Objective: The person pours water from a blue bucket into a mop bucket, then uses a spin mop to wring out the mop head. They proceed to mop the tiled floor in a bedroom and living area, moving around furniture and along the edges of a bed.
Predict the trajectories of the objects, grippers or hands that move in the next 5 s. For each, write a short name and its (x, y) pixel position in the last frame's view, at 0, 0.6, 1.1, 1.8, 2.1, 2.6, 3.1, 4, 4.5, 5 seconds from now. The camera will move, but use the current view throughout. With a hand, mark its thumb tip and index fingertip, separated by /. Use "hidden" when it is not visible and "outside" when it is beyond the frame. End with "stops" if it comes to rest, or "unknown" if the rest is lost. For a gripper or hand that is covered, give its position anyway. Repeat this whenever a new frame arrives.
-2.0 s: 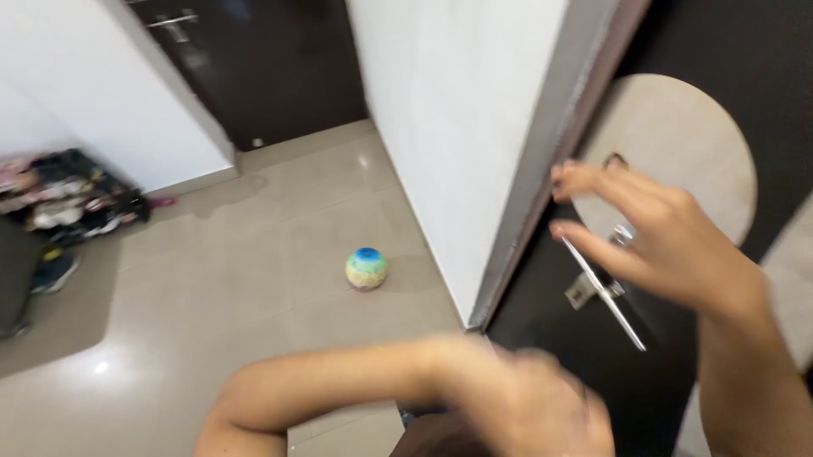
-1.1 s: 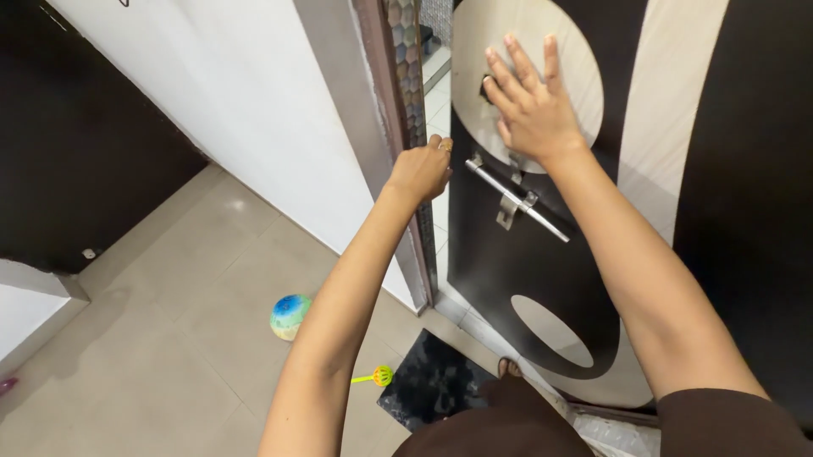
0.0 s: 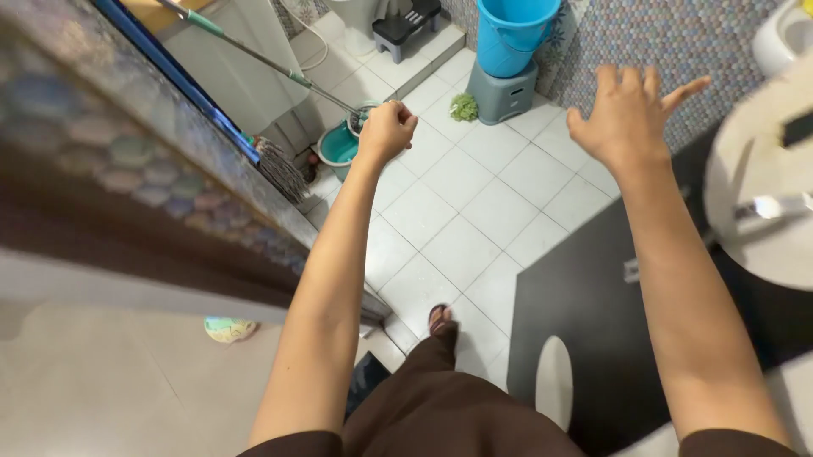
large blue bucket: (513, 28) (513, 28) (513, 28) (518, 18) (517, 41) (521, 26) (521, 14) outside stops
blue plastic mug: hidden hidden (510, 31) (510, 31) (510, 31) (508, 51) (502, 45) outside (362, 30) (348, 20)
left hand: (415, 119)/(410, 124) outside/(384, 27) outside/(411, 1) outside/(449, 2) (472, 15)/(468, 22) (488, 26)/(474, 13) (488, 27)/(475, 14) (400, 57)/(390, 65) (338, 81)/(328, 90) (337, 97)/(327, 108)
right hand: (575, 115)/(606, 85) (518, 16)/outside outside (532, 7)/(535, 2) (512, 28)/(516, 33) (497, 59)/(513, 57) (502, 56)/(506, 49) outside (365, 39)/(354, 35) (337, 52)/(328, 46)

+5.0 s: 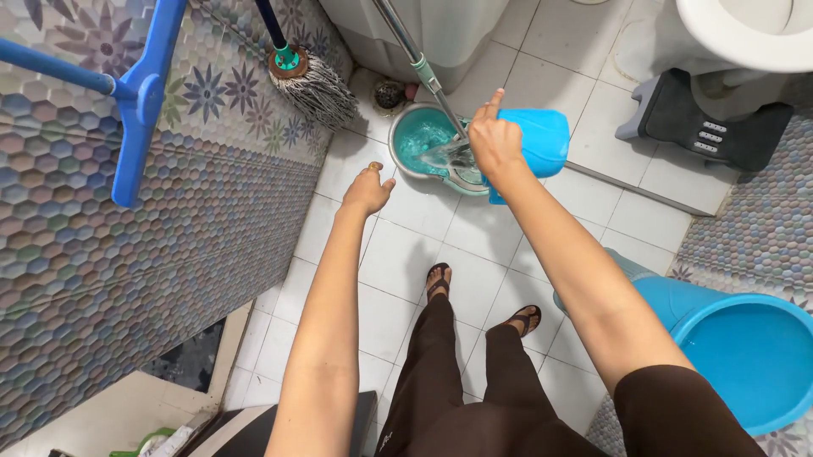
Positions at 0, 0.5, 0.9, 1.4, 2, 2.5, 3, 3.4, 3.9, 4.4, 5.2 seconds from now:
blue plastic mug: (531, 143) (551, 129) (663, 219) (801, 359) (729, 344) (763, 366) (772, 372) (772, 372) hidden hidden hidden
spin mop with steel and teal handle: (426, 74) (426, 74) (426, 74) (426, 74) (426, 74) (426, 74) (426, 74) (426, 74) (398, 30) (400, 29) (547, 33)
left hand: (392, 182)/(378, 166) (411, 178)/(394, 157) (512, 197)/(496, 195) (684, 287)/(652, 274) (660, 298)/(644, 279) (606, 265)/(591, 258) (451, 150)/(448, 150) (343, 91)/(355, 111) (343, 70)/(341, 78) (377, 90)/(376, 95) (471, 116)/(460, 121)
right hand: (487, 127)/(491, 104) (503, 122)/(503, 88) (677, 211)/(705, 185) (772, 375)/(783, 381) (684, 345)/(678, 342) (709, 319)/(713, 313) (649, 153)/(643, 144) (457, 81)/(457, 54) (388, 18)/outside outside outside/(536, 10)

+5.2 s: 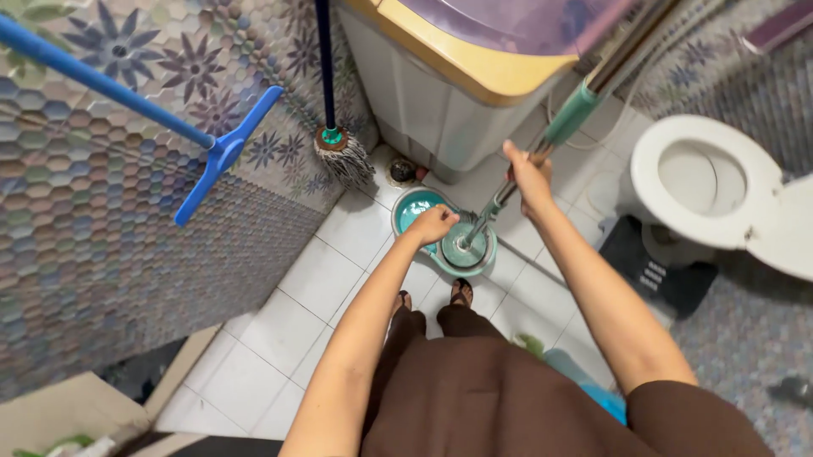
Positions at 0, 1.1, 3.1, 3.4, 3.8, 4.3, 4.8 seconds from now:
spin mop with steel and teal handle: (523, 175) (504, 157) (453, 160) (454, 176) (454, 183) (442, 188) (431, 199)
left hand: (459, 216)/(451, 216) (447, 199)/(448, 187) (452, 196)/(440, 173) (427, 204)/(412, 171) (400, 210)/(383, 180) (383, 213)/(368, 185) (383, 214)/(370, 189)
right hand: (508, 146)/(514, 165) (548, 95)/(546, 137) (455, 123)/(459, 143) (443, 122)/(461, 153) (447, 128)/(465, 171) (433, 127)/(445, 169) (408, 158)/(426, 193)

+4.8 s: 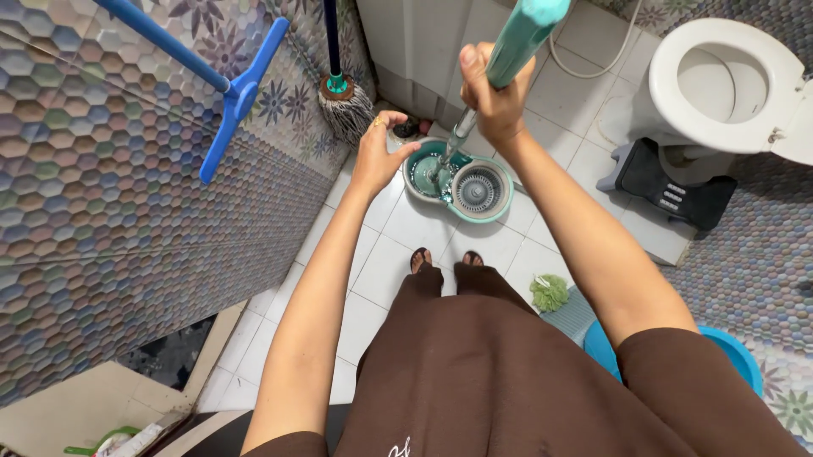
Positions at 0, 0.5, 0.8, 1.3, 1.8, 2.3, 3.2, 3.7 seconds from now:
spin mop with steel and teal handle: (470, 117) (493, 80) (501, 76) (502, 129) (534, 112) (546, 121) (493, 95) (471, 118)
left hand: (418, 143)/(402, 117) (509, 69)/(494, 27) (549, 51)/(515, 28) (555, 102)/(528, 93) (497, 122)/(481, 93) (412, 136)/(416, 132) (484, 124)/(482, 98) (467, 128)/(465, 117)
right hand: (468, 46)/(484, 90) (465, 58)/(479, 76) (470, 97)/(449, 86) (491, 122)/(492, 110) (514, 92)/(527, 114) (551, 52)/(574, 89) (475, 70)/(498, 95) (448, 87)/(469, 101)

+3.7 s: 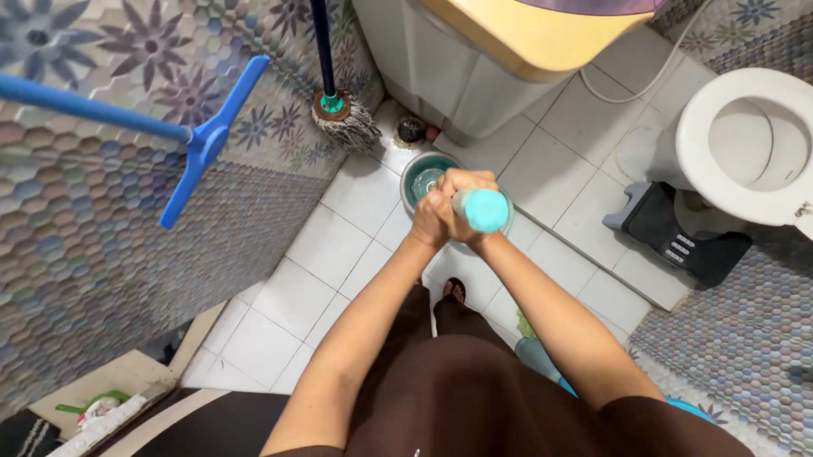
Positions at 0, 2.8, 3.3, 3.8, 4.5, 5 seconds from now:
spin mop with steel and teal handle: (460, 203) hidden hidden (597, 336) (648, 294) (550, 264)
left hand: (459, 198)/(459, 184) (442, 304)/(423, 236) (465, 304)/(452, 244) (555, 319)/(558, 263) (605, 280)/(621, 260) (527, 259)/(534, 247)

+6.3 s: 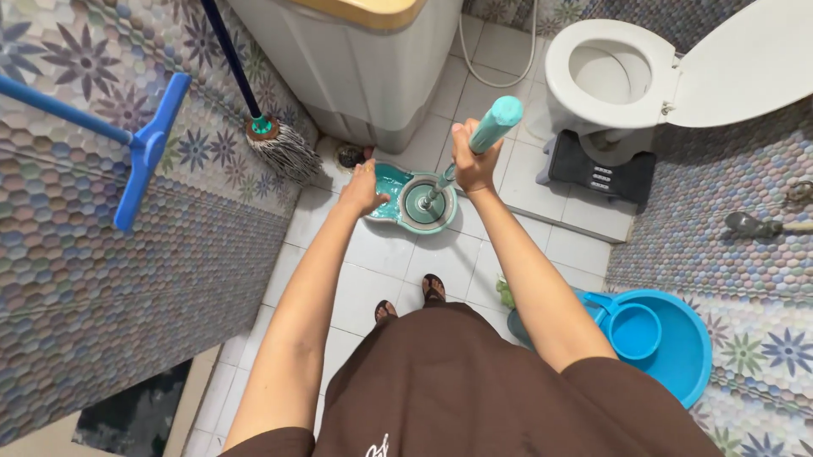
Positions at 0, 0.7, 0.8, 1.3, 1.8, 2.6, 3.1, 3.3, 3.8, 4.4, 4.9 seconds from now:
spin mop with steel and teal handle: (466, 155) (445, 163) (443, 158) (477, 109) (467, 119) (469, 95) (338, 149) (240, 267) outside outside outside
left hand: (388, 199)/(370, 159) (459, 163)/(454, 139) (465, 159)/(451, 139) (534, 99)/(507, 32) (403, 170)/(386, 153) (418, 205)/(396, 176) (333, 265)/(329, 258) (301, 324)/(290, 320) outside outside outside
right hand: (454, 126)/(466, 150) (432, 169)/(433, 159) (428, 168)/(429, 155) (429, 144)/(434, 123) (439, 111)/(457, 133) outside/(492, 18) outside/(327, 51) (93, 246)/(160, 255) outside outside outside

